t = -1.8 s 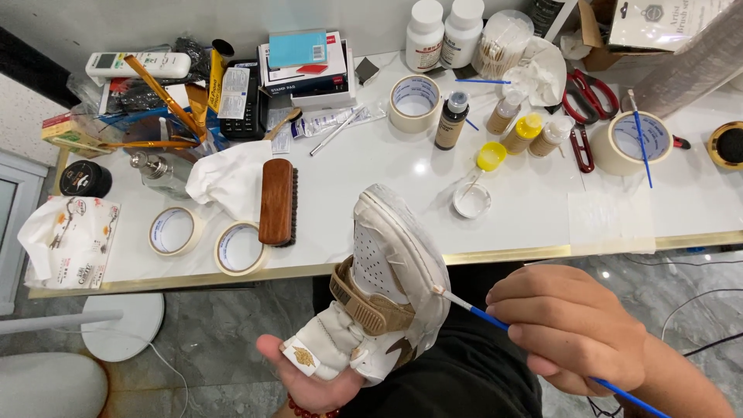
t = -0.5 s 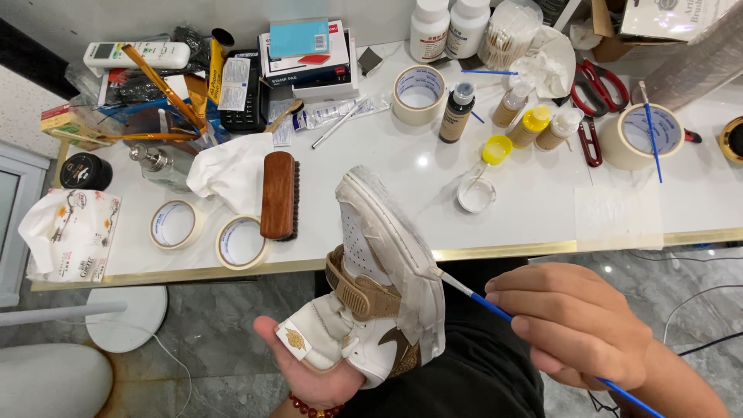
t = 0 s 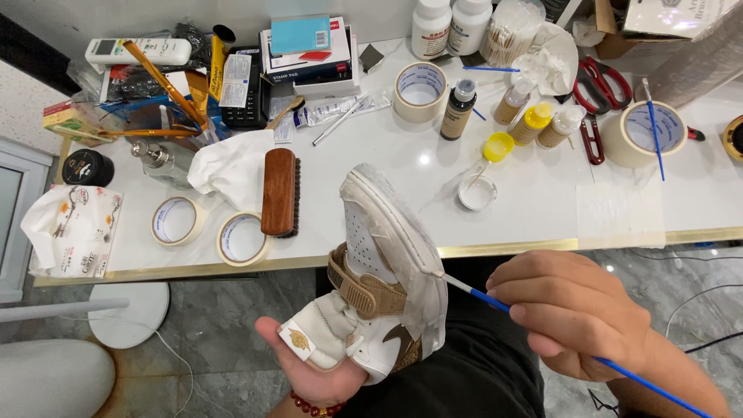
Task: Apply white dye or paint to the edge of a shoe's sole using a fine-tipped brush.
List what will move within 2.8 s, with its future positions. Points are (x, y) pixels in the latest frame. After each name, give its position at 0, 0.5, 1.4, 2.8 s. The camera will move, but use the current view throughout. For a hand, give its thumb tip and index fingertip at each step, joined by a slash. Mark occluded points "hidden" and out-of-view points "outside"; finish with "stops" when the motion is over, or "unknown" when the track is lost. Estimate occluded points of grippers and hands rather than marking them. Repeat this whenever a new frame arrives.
blue-handled paintbrush: (571, 344) (537, 342) (532, 344) (566, 336)
left hand: (262, 328)/(342, 291) (258, 327)/(334, 293) (264, 343)/(350, 300) (264, 343)/(349, 302)
right hand: (522, 335)/(519, 301) (519, 354)/(512, 314) (509, 358)/(506, 310) (525, 326)/(526, 298)

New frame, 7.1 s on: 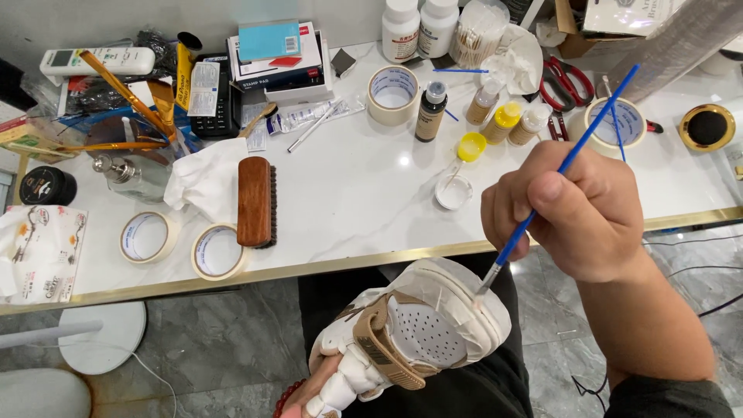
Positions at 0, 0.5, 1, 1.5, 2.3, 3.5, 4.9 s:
white and tan sneaker: hidden (390, 337) (360, 314) (372, 325) (370, 318) (360, 327) (360, 338)
blue-handled paintbrush: (560, 176) (575, 197) (565, 280) (597, 330) (601, 337) (615, 344) (625, 380)
right hand: (556, 185)/(536, 216) (589, 191)/(553, 222) (603, 264)/(561, 288) (621, 334)/(574, 323) (619, 353)/(582, 330) (633, 346)/(597, 339) (645, 373)/(619, 364)

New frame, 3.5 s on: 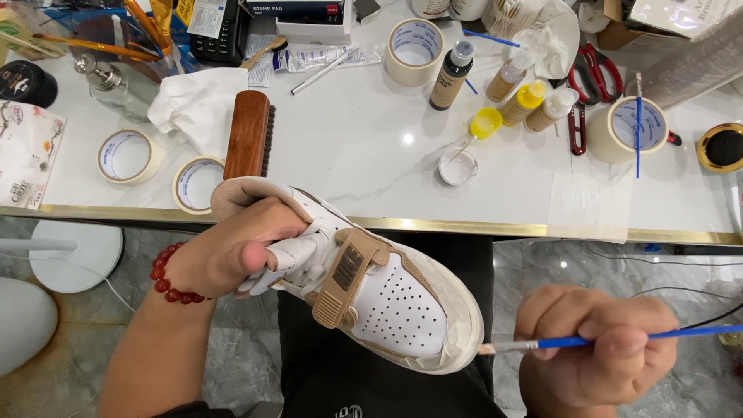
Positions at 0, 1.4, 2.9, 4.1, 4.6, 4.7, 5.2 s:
white and tan sneaker: (353, 279) (352, 289) (347, 283) (341, 268) (341, 266) (340, 267) (337, 260)
blue-handled paintbrush: (615, 338) (622, 373) (622, 347) (610, 351) (613, 346) (604, 364) (614, 349)
left hand: (238, 244)/(306, 268) (245, 282)/(293, 288) (244, 296)/(306, 282) (236, 269)/(297, 268) (230, 267)/(297, 269) (232, 268)/(303, 264) (215, 255)/(288, 262)
right hand: (637, 342)/(595, 330) (648, 369)/(616, 357) (632, 335)/(598, 336) (644, 359)/(598, 330) (652, 370)/(612, 330) (645, 384)/(605, 342) (660, 377)/(624, 330)

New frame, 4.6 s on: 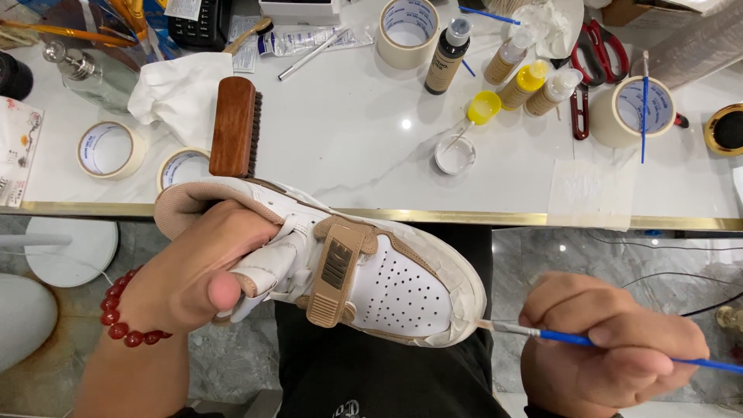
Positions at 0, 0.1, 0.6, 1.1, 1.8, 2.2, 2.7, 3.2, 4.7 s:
white and tan sneaker: (330, 265) (329, 266) (326, 259) (334, 236) (338, 226) (345, 223) (353, 217) (355, 224) (349, 253)
blue-handled paintbrush: (613, 345) (603, 363) (613, 347) (552, 359) (510, 353) (506, 354) (499, 363) (515, 361) (594, 347)
left hand: (206, 273)/(286, 267) (206, 275)/(292, 262) (189, 261)/(276, 260) (146, 213)/(298, 225) (156, 204)/(292, 241) (167, 199)/(302, 215) (159, 181)/(302, 195) (154, 193)/(281, 177) (170, 223)/(269, 191)
right hand: (653, 372)/(611, 327) (646, 385)/(604, 340) (661, 376)/(624, 326) (550, 349)/(569, 342) (495, 331)/(515, 337) (499, 336)/(515, 337) (485, 363)/(501, 345) (499, 367)/(517, 348) (602, 362)/(558, 307)

